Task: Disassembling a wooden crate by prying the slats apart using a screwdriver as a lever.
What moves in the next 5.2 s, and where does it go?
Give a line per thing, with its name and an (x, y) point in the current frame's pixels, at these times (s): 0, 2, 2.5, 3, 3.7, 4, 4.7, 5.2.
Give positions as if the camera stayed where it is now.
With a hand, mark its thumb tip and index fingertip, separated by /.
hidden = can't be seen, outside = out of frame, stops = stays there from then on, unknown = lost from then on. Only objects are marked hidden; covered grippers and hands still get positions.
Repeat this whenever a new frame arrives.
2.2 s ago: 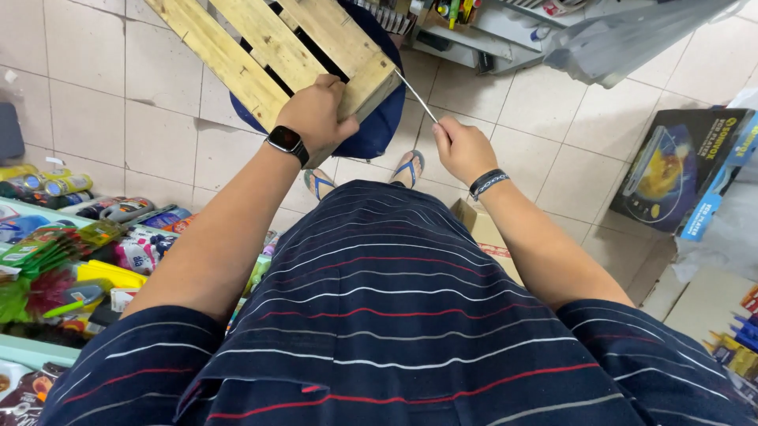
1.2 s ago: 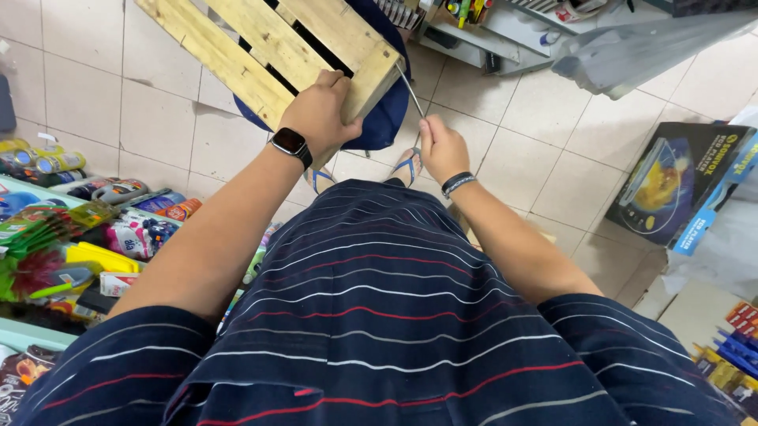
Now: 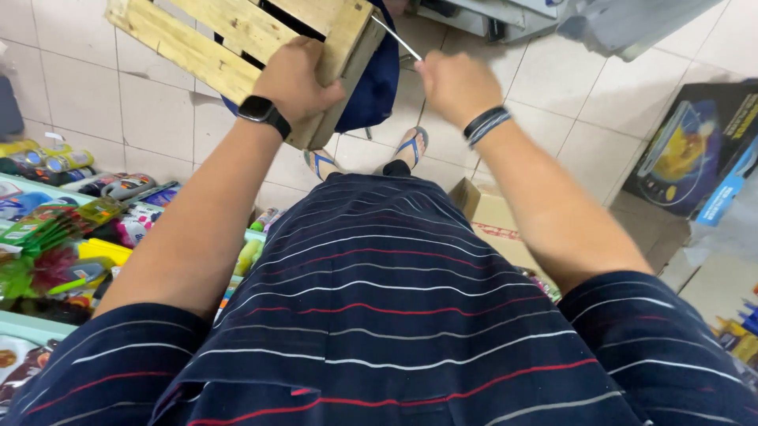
slatted wooden crate: (246, 35) (236, 22) (232, 20) (269, 22) (270, 29) (270, 28) (266, 31) (262, 37)
screwdriver: (410, 51) hidden (416, 46) (416, 87) (418, 73) (423, 73) (413, 60) (423, 65)
short wooden slat: (334, 53) (348, 40) (345, 44) (341, 69) (343, 61) (342, 61) (344, 57) (360, 65)
left hand: (337, 81)/(314, 78) (352, 70)/(334, 55) (340, 75)/(329, 62) (333, 91)/(328, 67) (339, 89)/(330, 60) (340, 89)/(330, 57) (347, 90)/(331, 55) (361, 98)/(344, 57)

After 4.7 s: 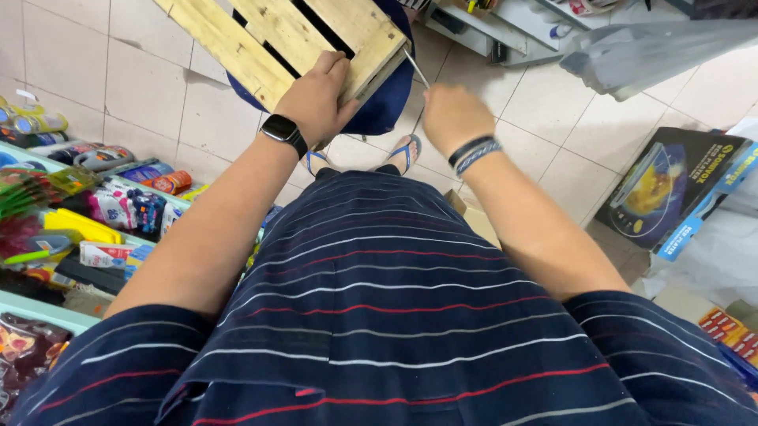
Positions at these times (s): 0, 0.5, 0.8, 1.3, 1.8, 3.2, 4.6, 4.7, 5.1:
slatted wooden crate: (287, 33) (281, 37) (280, 39) (283, 34) (280, 35) (261, 17) hidden hidden hidden
screwdriver: (424, 80) (432, 85) (428, 85) (418, 83) (414, 80) outside (400, 80) stops
short wooden slat: (359, 69) (372, 78) (372, 77) (373, 77) (372, 76) (361, 42) hidden hidden hidden
left hand: (358, 100)/(346, 65) (369, 109)/(357, 68) (367, 110)/(357, 70) (366, 113)/(353, 72) (365, 114)/(351, 73) (349, 74)/(348, 50) unknown
right hand: (428, 94)/(440, 115) (433, 95)/(445, 109) (427, 96)/(441, 115) (417, 94)/(425, 113) (413, 89)/(417, 115) (397, 14)/(420, 8) (431, 102)/(426, 100) stops

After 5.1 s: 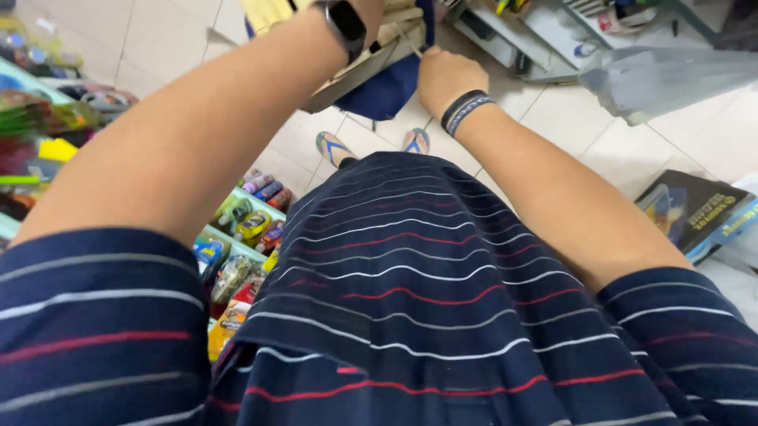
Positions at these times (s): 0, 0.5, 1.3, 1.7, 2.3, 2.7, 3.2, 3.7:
slatted wooden crate: hidden (335, 38) (336, 34) (336, 34) (336, 34) (327, 19) outside outside
screwdriver: (417, 52) (420, 60) (418, 78) (415, 64) (430, 6) (406, 13) (406, 31) (399, 7)
short wooden slat: hidden (363, 44) (366, 97) (316, 40) (328, 51) (336, 58) (345, 75) (168, 40)
right hand: (446, 79)/(440, 75) (445, 82)/(440, 80) (438, 99)/(432, 98) (433, 88)/(436, 93) (419, 36)/(415, 28) (412, 40)/(419, 41) (413, 63)/(416, 52) (383, 36)/(409, 29)

